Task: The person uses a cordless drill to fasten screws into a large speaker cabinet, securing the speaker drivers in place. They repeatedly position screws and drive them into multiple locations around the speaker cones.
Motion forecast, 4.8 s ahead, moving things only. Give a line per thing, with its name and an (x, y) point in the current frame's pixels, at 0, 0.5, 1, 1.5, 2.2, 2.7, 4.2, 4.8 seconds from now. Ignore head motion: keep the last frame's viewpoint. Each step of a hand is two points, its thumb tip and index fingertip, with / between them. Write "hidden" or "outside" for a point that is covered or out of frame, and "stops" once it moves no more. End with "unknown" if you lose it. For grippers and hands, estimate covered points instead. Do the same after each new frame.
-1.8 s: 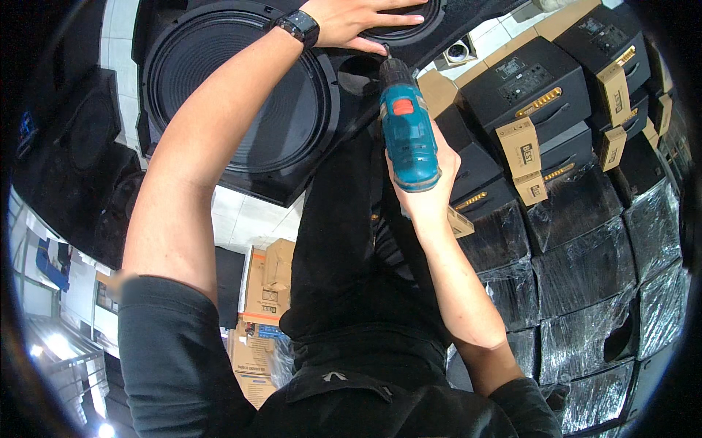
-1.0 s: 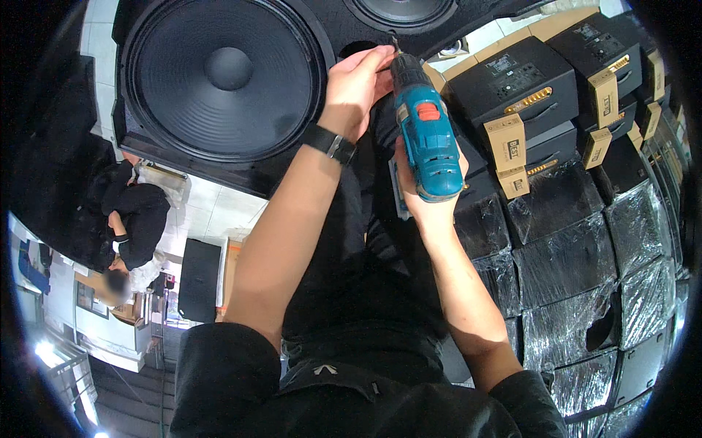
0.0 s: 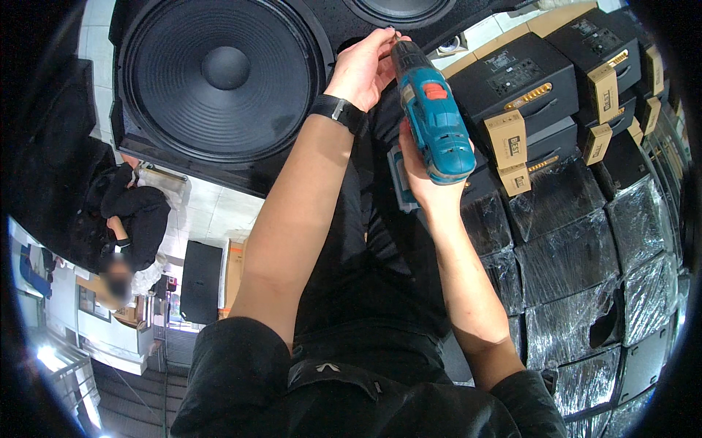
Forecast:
teal cordless drill: (434, 117) (431, 114) (428, 112) (404, 97) (412, 104) (413, 99) (422, 100) (419, 101)
small black screw: (395, 35) (393, 35) (393, 34) (392, 21) (396, 26) hidden hidden hidden
left hand: (388, 31)/(399, 36) (386, 30)/(399, 36) (384, 30)/(398, 36) (373, 29)/(399, 9) (387, 41)/(433, 30) (391, 41)/(436, 28) unknown
right hand: (401, 134)/(417, 117) (397, 133)/(414, 111) (400, 132)/(418, 95) (376, 119)/(405, 77) (384, 120)/(408, 81) (385, 121)/(406, 84) (396, 121)/(410, 82) (396, 116)/(409, 79)

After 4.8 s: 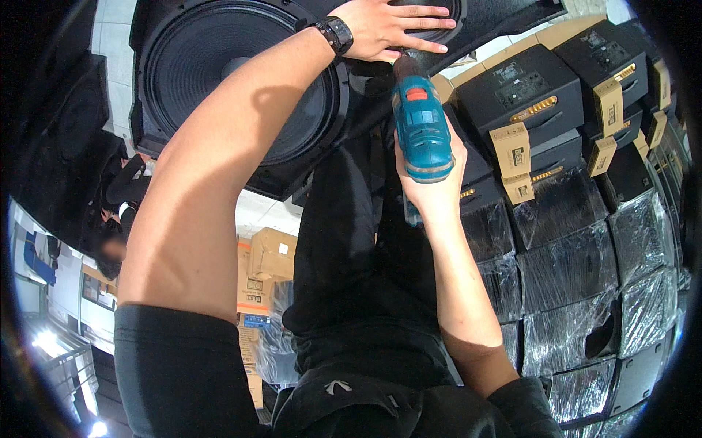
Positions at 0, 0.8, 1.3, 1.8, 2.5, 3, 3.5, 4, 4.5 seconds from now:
teal cordless drill: (422, 123) (423, 121) (418, 120) (415, 118) (411, 115) (401, 109) (399, 121) (462, 215) (483, 213)
right hand: (401, 136)/(415, 101) (400, 136)/(415, 102) (407, 132)/(416, 110) (405, 130)/(423, 95) (405, 128)/(427, 88) (397, 133)/(429, 85) (402, 145)/(426, 95) (454, 222)/(475, 192) (473, 220)/(487, 198)

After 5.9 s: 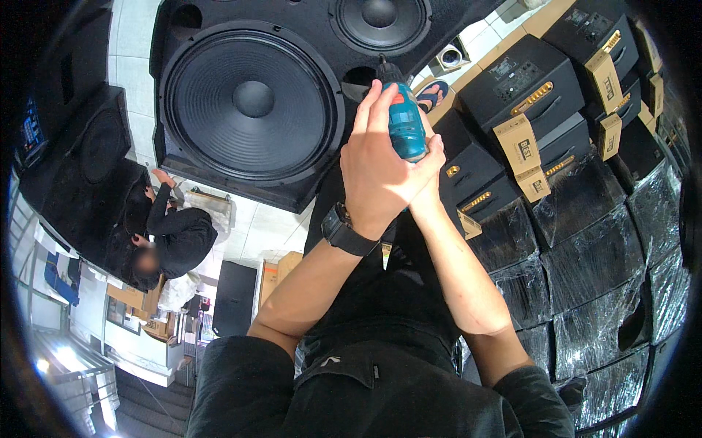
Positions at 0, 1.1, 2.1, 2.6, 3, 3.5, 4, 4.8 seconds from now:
teal cordless drill: (403, 117) (390, 103) (389, 99) (385, 110) (381, 113) (460, 183) (468, 139) (462, 135)
left hand: (435, 144)/(390, 88) (407, 111)/(399, 84) (414, 108)/(397, 80) (365, 66)/(364, 55) (366, 60)/(358, 53) (362, 54)/(350, 47) (439, 51)/(438, 47) (435, 33)/(434, 30)
right hand: (392, 131)/(401, 99) (399, 113)/(410, 83) (402, 113)/(409, 76) (412, 130)/(406, 80) (409, 133)/(405, 84) (454, 194)/(470, 155) (471, 141)/(477, 128) (459, 135)/(470, 122)

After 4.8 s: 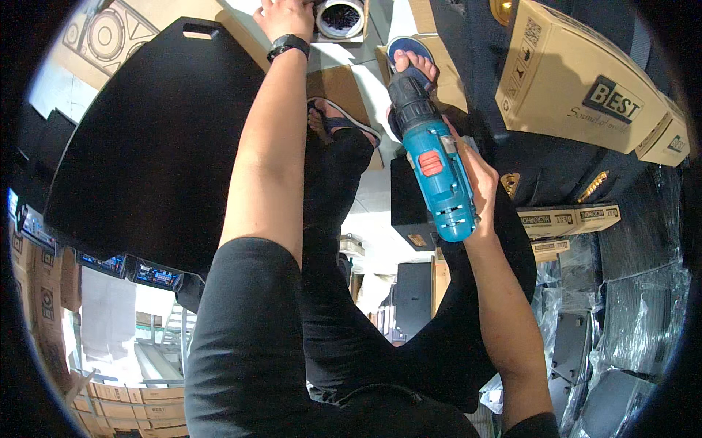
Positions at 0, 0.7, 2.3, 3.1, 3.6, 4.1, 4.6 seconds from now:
teal cordless drill: (433, 164) (380, 420) outside outside hidden hidden (84, 389)
small black screw: hidden hidden outside (146, 401) (99, 397) hidden hidden
left hand: (306, 7)/(303, 4) (214, 353)/(221, 326) outside (241, 376)/(240, 365) (203, 325)/(215, 306) outside (189, 416)/(185, 390)
right hand: (428, 168)/(442, 116) (381, 411)/(358, 420) outside outside/(119, 430) unknown

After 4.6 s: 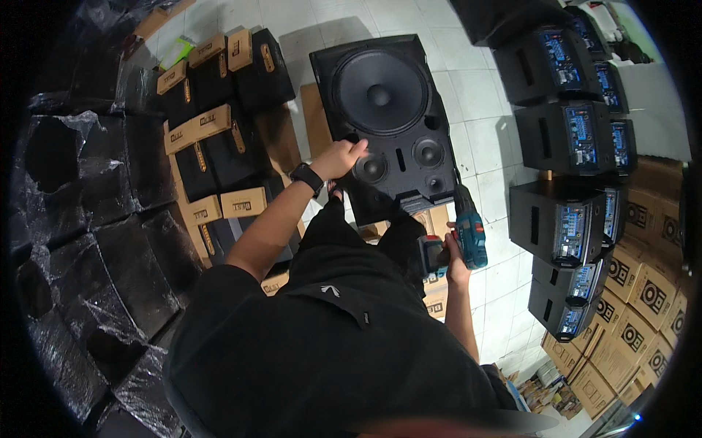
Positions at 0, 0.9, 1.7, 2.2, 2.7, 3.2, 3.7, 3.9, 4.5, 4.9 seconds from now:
teal cordless drill: (468, 231) (499, 209) (429, 186) (411, 168) (422, 174) (425, 190) (423, 188) (422, 188) (407, 181) (399, 176)
left hand: (363, 151)/(361, 153) (390, 210)/(392, 226) (380, 154)/(390, 170) (382, 153)/(388, 169) (389, 152)/(383, 153) (379, 151)/(382, 151) (381, 153)/(388, 153) (380, 152)/(386, 152) (382, 158)/(384, 161) (379, 159)/(384, 161)
right hand: (445, 236)/(451, 225) (490, 226)/(490, 214) (423, 195)/(423, 179) (407, 180)/(405, 162) (414, 185)/(415, 170) (416, 191)/(416, 178) (415, 190)/(415, 175) (413, 191)/(414, 174) (403, 189)/(405, 167) (395, 186)/(399, 166)

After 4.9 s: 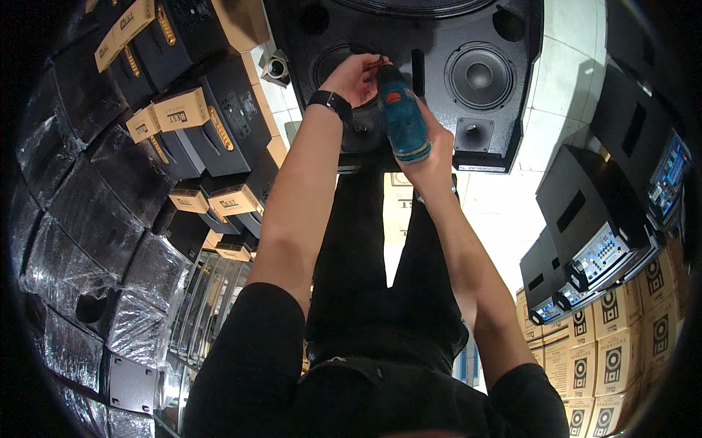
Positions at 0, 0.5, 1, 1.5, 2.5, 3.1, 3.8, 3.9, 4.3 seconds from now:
teal cordless drill: (403, 116) (403, 110) (393, 99) (409, 98) (403, 100) (408, 99) stops
left hand: (377, 56)/(387, 62) (375, 55)/(386, 61) (362, 44)/(372, 63) (388, 50)/(382, 68) (399, 54)/(391, 73) (396, 55)/(398, 79) (408, 43)/(401, 83) (407, 41)/(403, 85) (409, 42)/(407, 87)
right hand: (388, 135)/(408, 93) (388, 130)/(407, 90) (381, 127)/(399, 83) (395, 123)/(403, 83) (390, 120)/(398, 83) (396, 120)/(400, 87) stops

